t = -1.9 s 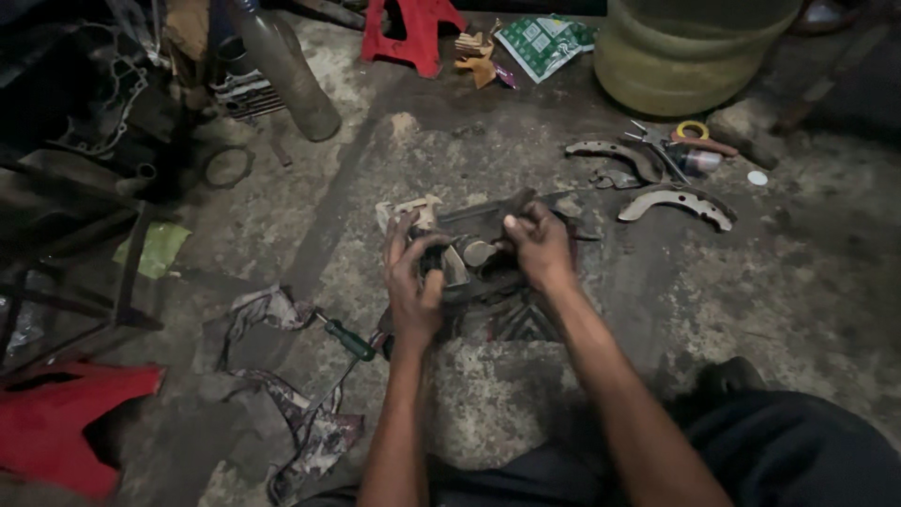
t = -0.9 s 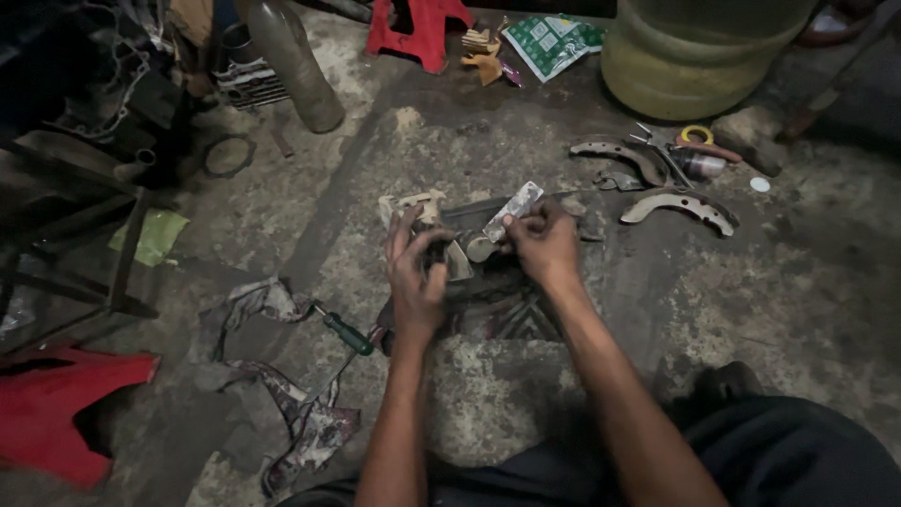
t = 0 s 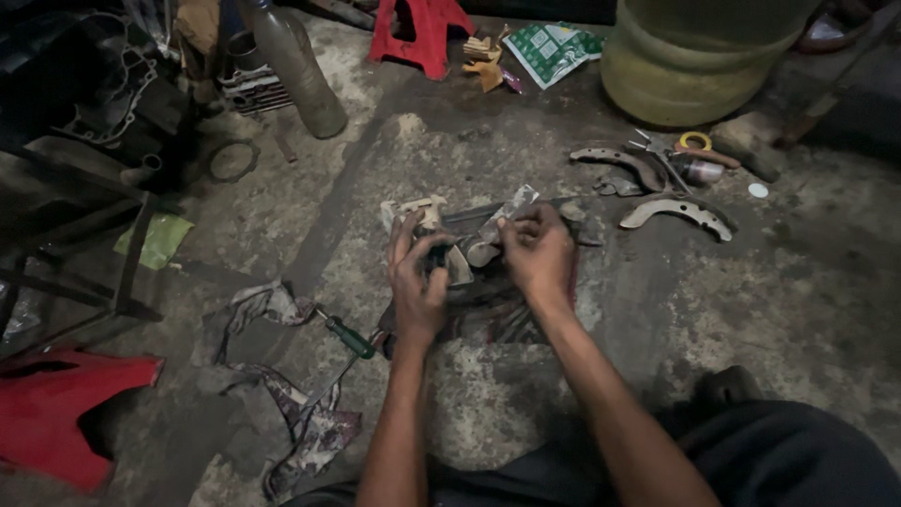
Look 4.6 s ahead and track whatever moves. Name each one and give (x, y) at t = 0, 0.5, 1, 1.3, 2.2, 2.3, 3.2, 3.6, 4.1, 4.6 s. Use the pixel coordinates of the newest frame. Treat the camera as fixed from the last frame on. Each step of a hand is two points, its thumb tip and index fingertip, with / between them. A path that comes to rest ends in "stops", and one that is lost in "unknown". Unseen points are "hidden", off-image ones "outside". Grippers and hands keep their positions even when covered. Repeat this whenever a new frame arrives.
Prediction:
flat metal scraper blade: (510, 213) (508, 212) (520, 204) (502, 210) (522, 217) (519, 216) (515, 213) (515, 214) (487, 223) (501, 220)
left hand: (444, 271)/(449, 241) (443, 269)/(446, 237) (443, 269)/(393, 213) (443, 260)/(398, 229) (424, 245)/(393, 206) (428, 245)/(395, 207) (427, 244)/(388, 209) stops
right hand: (502, 220)/(518, 221) (496, 220)/(509, 218) (512, 207)/(530, 195) (494, 214)/(505, 207) (515, 221)/(524, 208) (514, 219)/(521, 208) (507, 217)/(517, 211) (508, 216)/(513, 212) (488, 228)/(504, 221) (509, 222)/(518, 209)

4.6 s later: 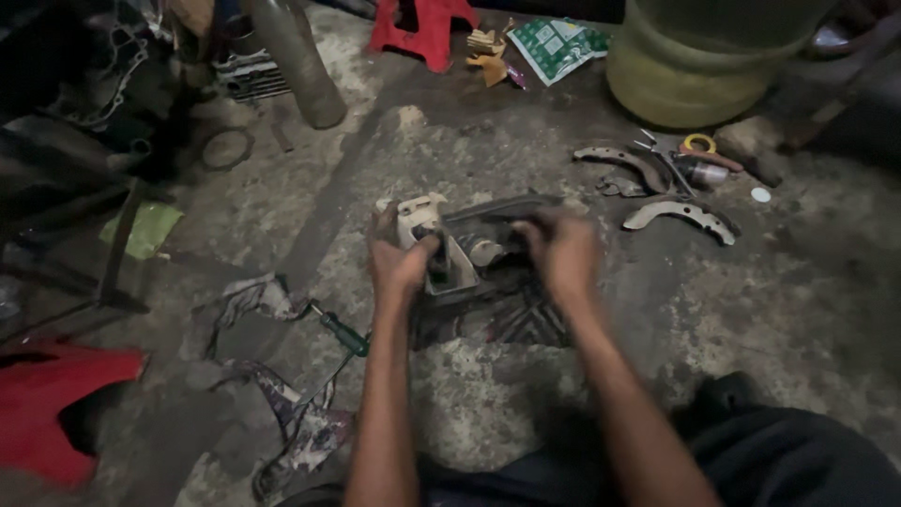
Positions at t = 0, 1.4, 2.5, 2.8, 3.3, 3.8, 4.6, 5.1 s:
flat metal scraper blade: (512, 220) (524, 206) (491, 204) (498, 212) (613, 177) (529, 204) (531, 206) (509, 213)
left hand: (434, 239)/(395, 204) (439, 241)/(404, 206) (441, 243)/(405, 207) (442, 244)/(408, 205) (424, 234)/(394, 220) stops
right hand: (520, 222)/(530, 208) (534, 204)/(530, 193) (523, 210)/(516, 193) (519, 210)/(515, 196) (602, 196)/(611, 181) (538, 214)/(539, 198) (545, 212)/(542, 194) (527, 237)/(512, 192)

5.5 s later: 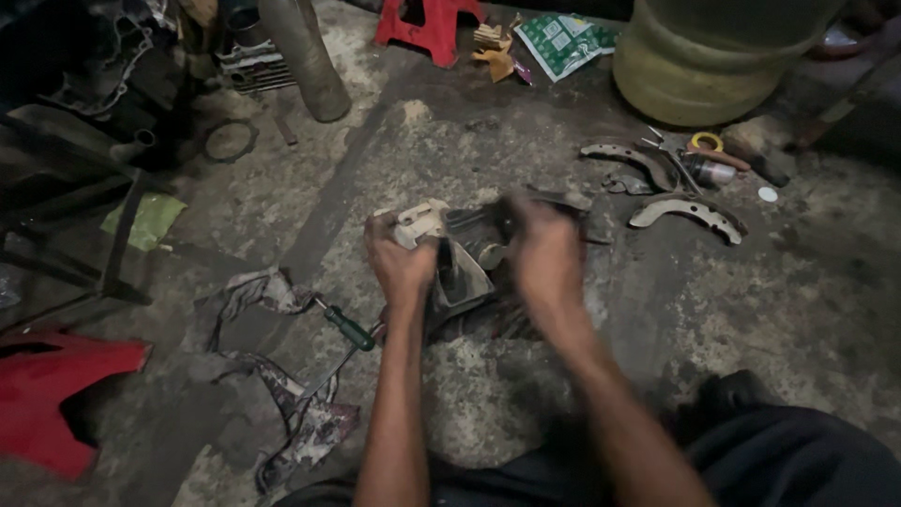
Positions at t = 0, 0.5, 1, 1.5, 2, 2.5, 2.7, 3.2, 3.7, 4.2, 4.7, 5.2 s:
flat metal scraper blade: (504, 214) (545, 203) (494, 216) (538, 200) (502, 216) (521, 228) (543, 218) (534, 222) (523, 221) (526, 209) (523, 207) (530, 228)
right hand: (531, 232)/(513, 191) (565, 207)/(557, 190) (520, 241)/(513, 204) (554, 204)/(549, 182) (522, 229)/(522, 213) (523, 237)/(532, 236) (533, 219)/(561, 231) (539, 205)/(570, 190) (523, 222)/(551, 204) (524, 210)/(539, 191) (526, 219)/(535, 208) (529, 240)/(544, 209)

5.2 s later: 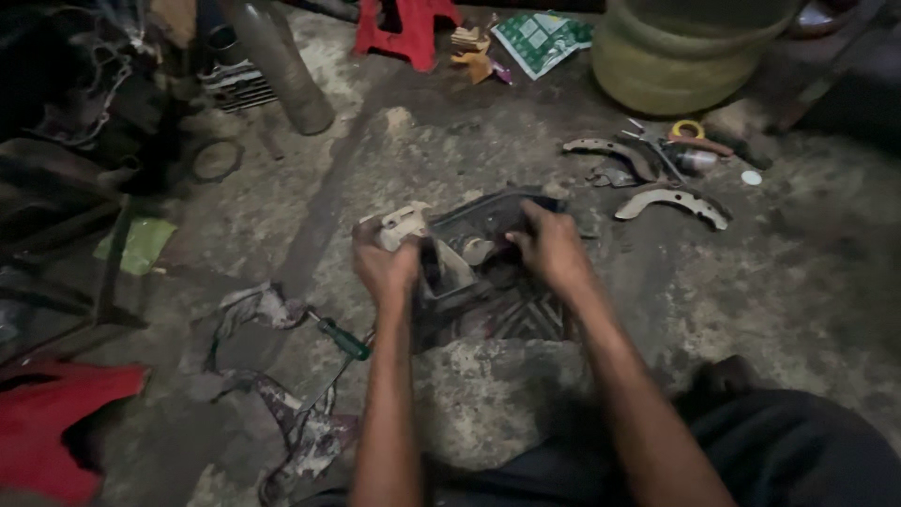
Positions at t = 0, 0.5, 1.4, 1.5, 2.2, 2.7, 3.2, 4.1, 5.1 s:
dirty black plastic engine shroud: (476, 251) (472, 243) (468, 248) (468, 249) (473, 247) (465, 241) (467, 238) (467, 232) (461, 238)
left hand: (412, 234)/(386, 221) (403, 226)/(382, 214) (443, 210)/(415, 198) (441, 212)/(418, 201) (445, 215)/(415, 196) (436, 212)/(422, 195) (442, 205)/(424, 185) stops
right hand: (513, 234)/(525, 203) (498, 236)/(527, 203) (494, 299)/(481, 263) (498, 300)/(485, 263) (476, 275)/(475, 261) (467, 283)/(462, 268) (464, 276)/(459, 260) (466, 256)/(480, 241) (463, 246)/(474, 239)

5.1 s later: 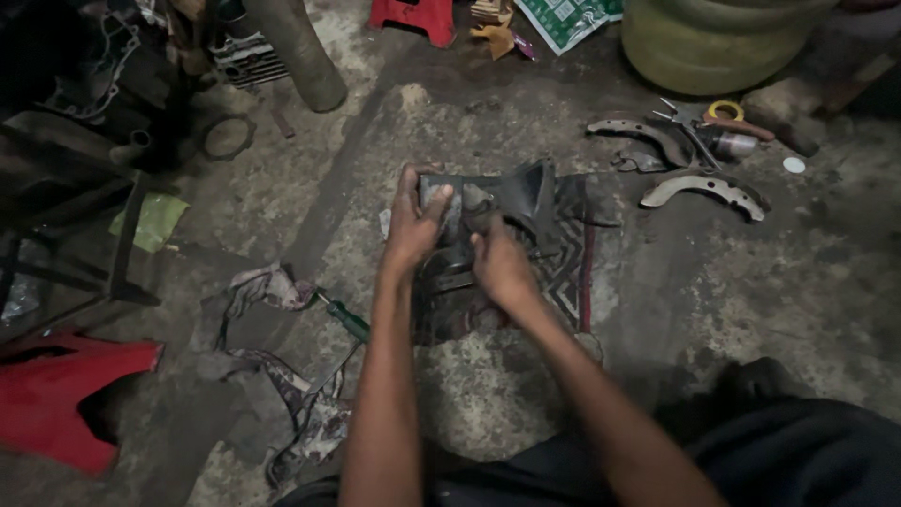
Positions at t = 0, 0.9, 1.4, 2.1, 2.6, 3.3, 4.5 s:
dirty black plastic engine shroud: (473, 225) (476, 223) (477, 221) (477, 223) (475, 222) (485, 219) (481, 200)
flat metal scraper blade: hidden hidden hidden hidden hidden (483, 216) (467, 228)
left hand: (448, 189)/(438, 171) (448, 188)/(436, 170) (447, 184)/(436, 170) (449, 187)/(438, 172) (448, 184)/(437, 167) (453, 170)/(435, 189) (376, 203)/(390, 211)
right hand: (475, 233)/(489, 226) (483, 251)/(494, 242) (489, 253)/(492, 232) (487, 248)/(489, 234) (475, 257)/(480, 231) (478, 236)/(484, 221) (468, 243)/(486, 236)

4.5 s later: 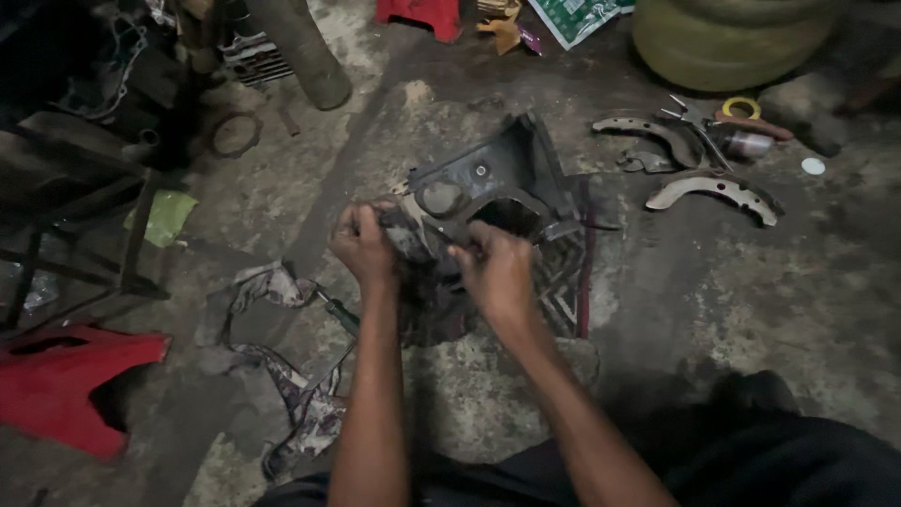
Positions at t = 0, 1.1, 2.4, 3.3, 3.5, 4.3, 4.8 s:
flat metal scraper blade: (453, 234) (525, 231) (498, 240) (500, 226) (496, 229) (506, 229) (510, 236)
left hand: (366, 206)/(380, 215) (396, 195)/(397, 217) (410, 188)/(403, 208) (413, 194)/(401, 209) (416, 192)/(406, 208) stops
right hand: (454, 249)/(473, 242) (537, 228)/(554, 221) (500, 254)/(504, 246) (499, 231)/(508, 222) (494, 238)/(503, 229) (505, 246)/(519, 237) (509, 248)/(524, 225)

